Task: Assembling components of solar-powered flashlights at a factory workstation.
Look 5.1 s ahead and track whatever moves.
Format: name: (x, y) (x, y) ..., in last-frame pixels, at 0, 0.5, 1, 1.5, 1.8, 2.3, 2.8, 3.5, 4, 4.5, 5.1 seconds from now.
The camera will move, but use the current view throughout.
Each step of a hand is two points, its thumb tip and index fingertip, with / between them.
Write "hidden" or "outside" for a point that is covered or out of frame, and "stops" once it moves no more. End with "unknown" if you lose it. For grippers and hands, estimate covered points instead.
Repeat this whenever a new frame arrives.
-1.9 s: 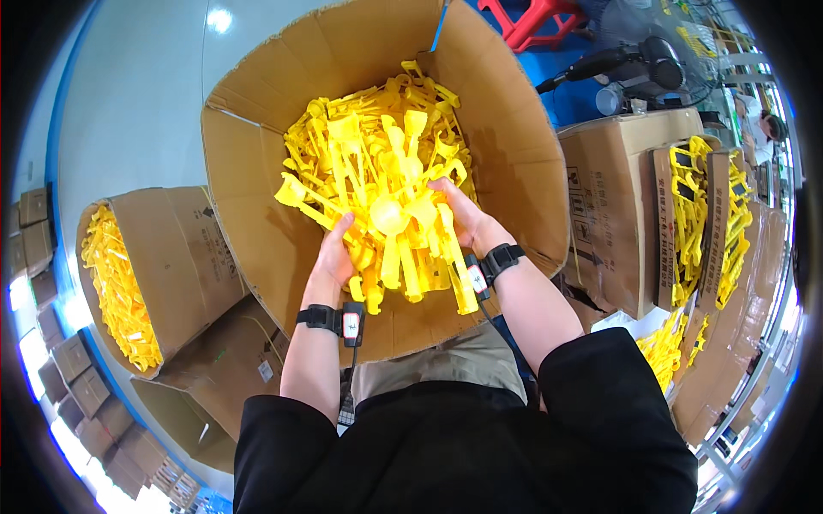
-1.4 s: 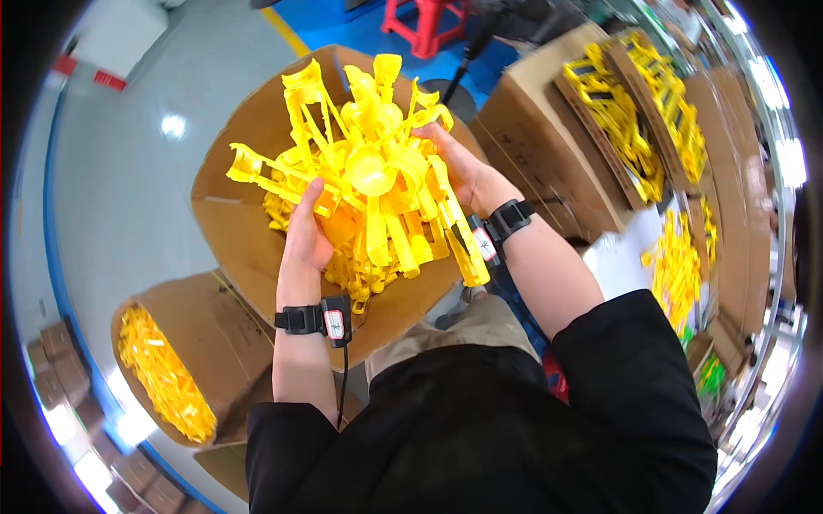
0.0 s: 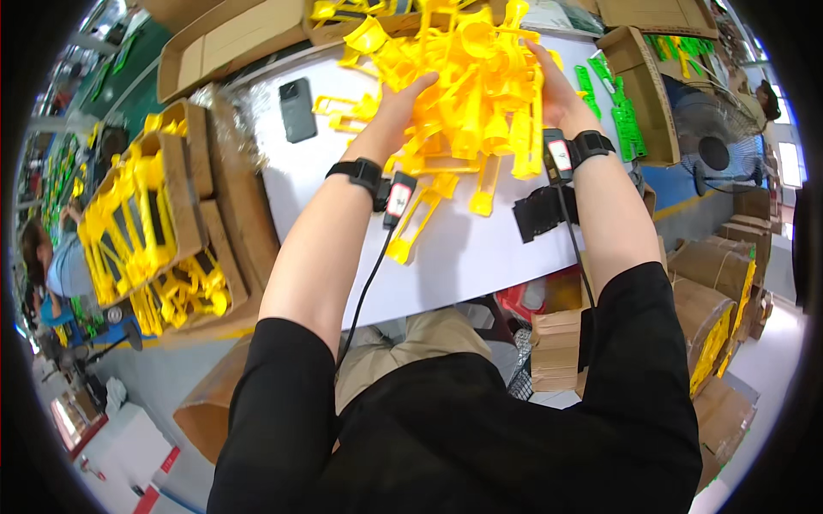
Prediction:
bunch of yellow flashlight shells: (463, 84) (489, 99) hidden hidden hidden hidden hidden hidden hidden hidden hidden
yellow flashlight shell: (417, 225) (442, 196) (411, 172) (395, 163) hidden hidden hidden hidden hidden hidden hidden
left hand: (436, 76)/(405, 80) (441, 250)/(435, 214) (420, 181)/(425, 172) (377, 253)/(376, 238) (319, 338)/(314, 334) (285, 444)/(288, 445) (280, 424)/(290, 429) (280, 417)/(290, 411) (279, 415)/(288, 410) (273, 436)/(274, 416) (269, 423)/(277, 407)
right hand: (525, 43)/(495, 51) (594, 94)/(601, 101) (551, 112)/(554, 105) (466, 207)/(483, 195) (513, 138)/(506, 132) (251, 381)/(238, 367) (280, 382)/(259, 361) (256, 379)/(271, 369) (248, 385)/(268, 384) (250, 379)/(266, 380) (257, 391)/(270, 391)

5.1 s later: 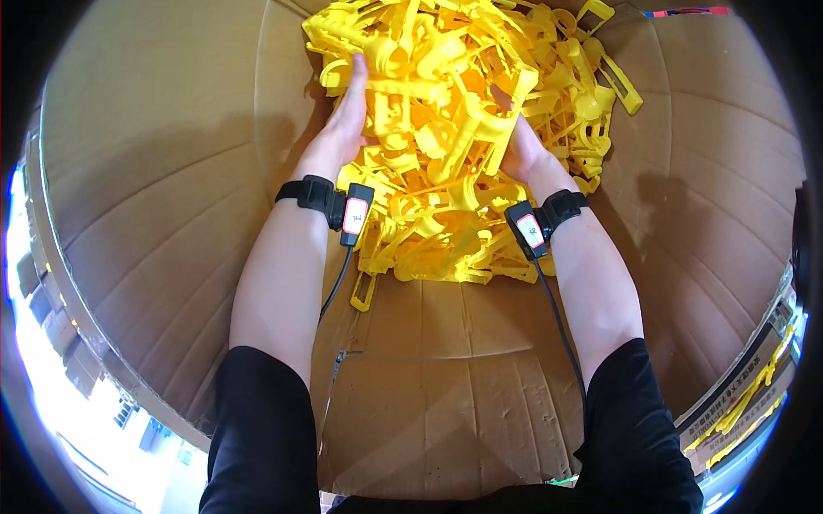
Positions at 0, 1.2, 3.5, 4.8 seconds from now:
bunch of yellow flashlight shells: (431, 90) (430, 101) (620, 504) (611, 463)
left hand: (357, 55)/(381, 75) (400, 79)/(413, 103) outside/(623, 503) (644, 448)/(640, 441)
right hand: (492, 87)/(460, 104) (475, 85)/(448, 103) outside/(623, 508) (566, 491)/(563, 491)

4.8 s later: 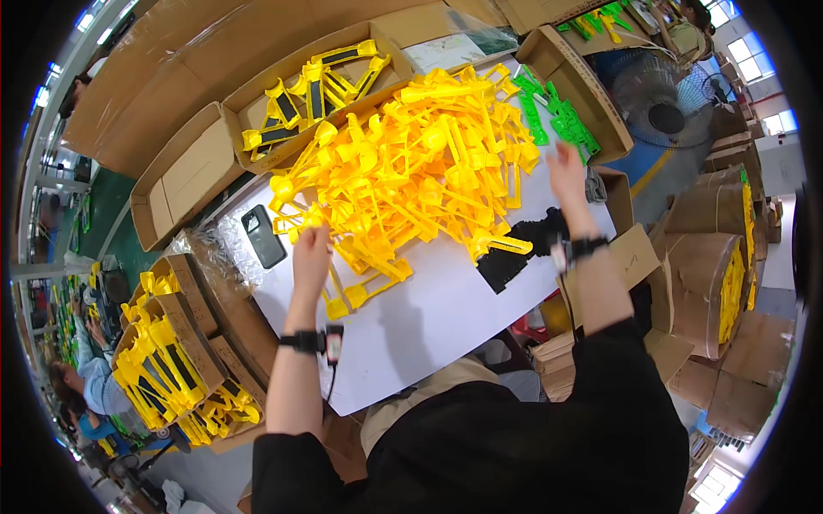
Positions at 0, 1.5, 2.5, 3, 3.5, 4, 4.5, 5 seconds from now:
yellow flashlight shell: (377, 283) hidden hidden (367, 280) (375, 289) (394, 312) (405, 324) (407, 324)
black rectangular solar panel: hidden hidden hidden hidden (479, 264) (433, 319) (418, 329) (416, 326)
left hand: (327, 228)/(333, 239) (388, 344)/(389, 328) (392, 324)/(388, 310) (353, 302)/(332, 287) (364, 295)/(348, 284) (386, 290)/(380, 279) (404, 308)/(383, 285) (410, 315)/(405, 306)
right hand: (543, 155)/(551, 142) (514, 416)/(524, 409) (494, 390)/(492, 391) (509, 359)/(510, 346) (485, 276)/(490, 266) (438, 320)/(434, 313) (419, 325)/(420, 311) (419, 326)/(417, 315)

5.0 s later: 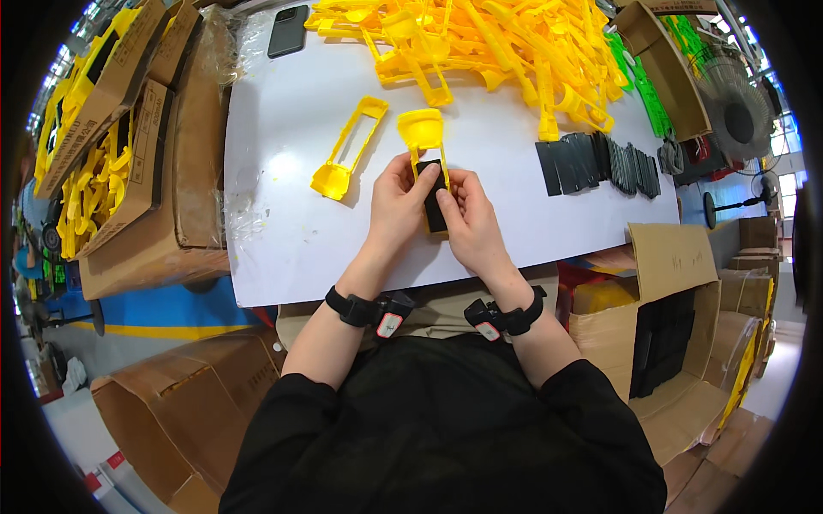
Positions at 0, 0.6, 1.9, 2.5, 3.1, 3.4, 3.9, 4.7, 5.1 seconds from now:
yellow flashlight shell: (428, 171) (443, 184) (456, 208) (459, 218) (450, 217) (452, 209) (449, 203) (458, 205) (471, 206)
black rectangular solar panel: (433, 197) (450, 209) (458, 222) (459, 227) (453, 225) (455, 216) (448, 208) (457, 206) (461, 209)
left hand: (435, 167)/(432, 157) (449, 181)/(451, 183) (457, 188)/(463, 200) (456, 186)/(462, 197) (453, 191)/(451, 204) (450, 179)/(453, 195) (444, 194)/(439, 189) (449, 240)/(442, 205) (444, 232)/(440, 205)
right hand: (440, 195)/(442, 182) (461, 191)/(459, 161) (477, 228)/(464, 180) (463, 230)/(466, 186) (450, 248)/(453, 217) (452, 240)/(456, 211) (445, 227)/(446, 209) (465, 242)/(458, 224) (460, 212)/(462, 203)

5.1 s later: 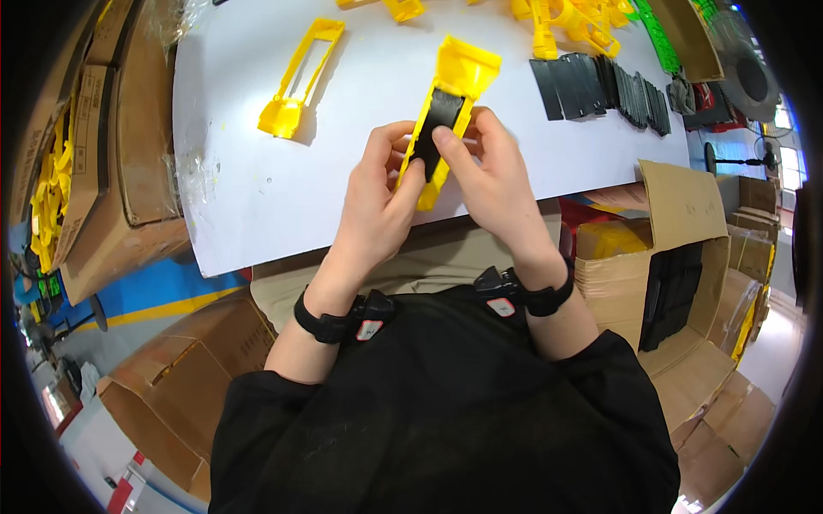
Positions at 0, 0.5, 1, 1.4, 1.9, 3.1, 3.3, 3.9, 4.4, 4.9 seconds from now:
yellow flashlight shell: (444, 121) (349, 100) (229, 77) stops
yellow flashlight shell: (302, 78) (302, 78) (305, 71) (366, 134) (371, 120) (403, 139) (400, 141) (393, 143) (391, 151) (384, 143)
black rectangular solar panel: (436, 131) (354, 111) (276, 90) (228, 82) stops
black rectangular solar panel: hidden hidden (545, 92) (446, 124) (398, 135) (413, 161) (414, 161) (408, 164) (407, 162) (402, 156)
left hand: (421, 164)/(414, 132) (373, 146)/(354, 112) (289, 97)/(259, 74) (335, 159)/(318, 91) (384, 115)/(380, 117) (418, 140)/(427, 143) (413, 131)/(423, 130) (405, 123)/(414, 129) (402, 128)/(404, 142) (392, 119)/(403, 136)
right hand: (438, 138)/(442, 128) (423, 128)/(438, 111) (544, 115)/(558, 99) (469, 140)/(463, 117) (439, 152)/(456, 116) (403, 186)/(427, 112) (399, 201)/(430, 114) (386, 212)/(420, 119) (415, 193)/(412, 164) (414, 181)/(409, 156)

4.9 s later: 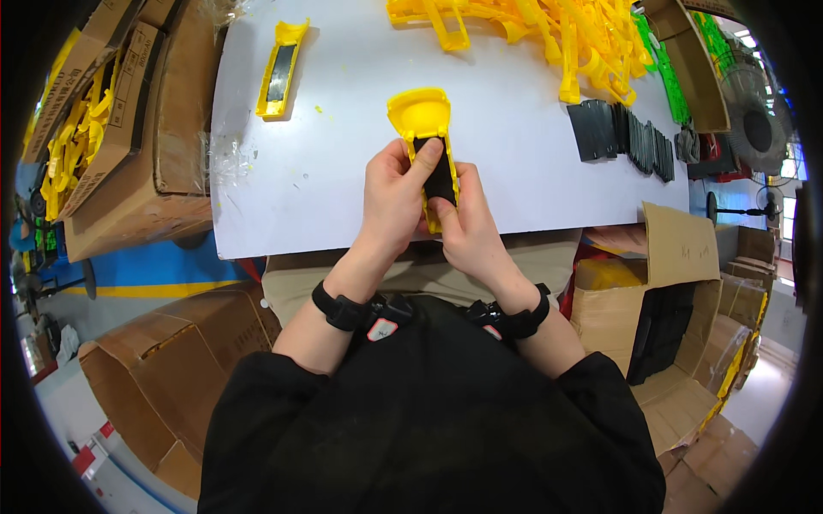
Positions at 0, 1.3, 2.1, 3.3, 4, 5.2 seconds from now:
yellow flashlight shell: (428, 157) (465, 135) (448, 141) (434, 128) (456, 122) (448, 153)
black rectangular solar panel: (435, 172) (462, 142) (452, 157) (441, 144) (454, 130) (453, 162)
left hand: (433, 137)/(438, 154) (446, 183)/(440, 163) (452, 133)/(458, 147) (439, 129)/(445, 127) (443, 169)/(441, 157) (426, 194)/(453, 195)
right hand: (441, 197)/(440, 174) (458, 171)/(460, 157) (452, 189)/(456, 164) (447, 169)/(459, 150) (465, 167)/(469, 142) (449, 185)/(436, 168)

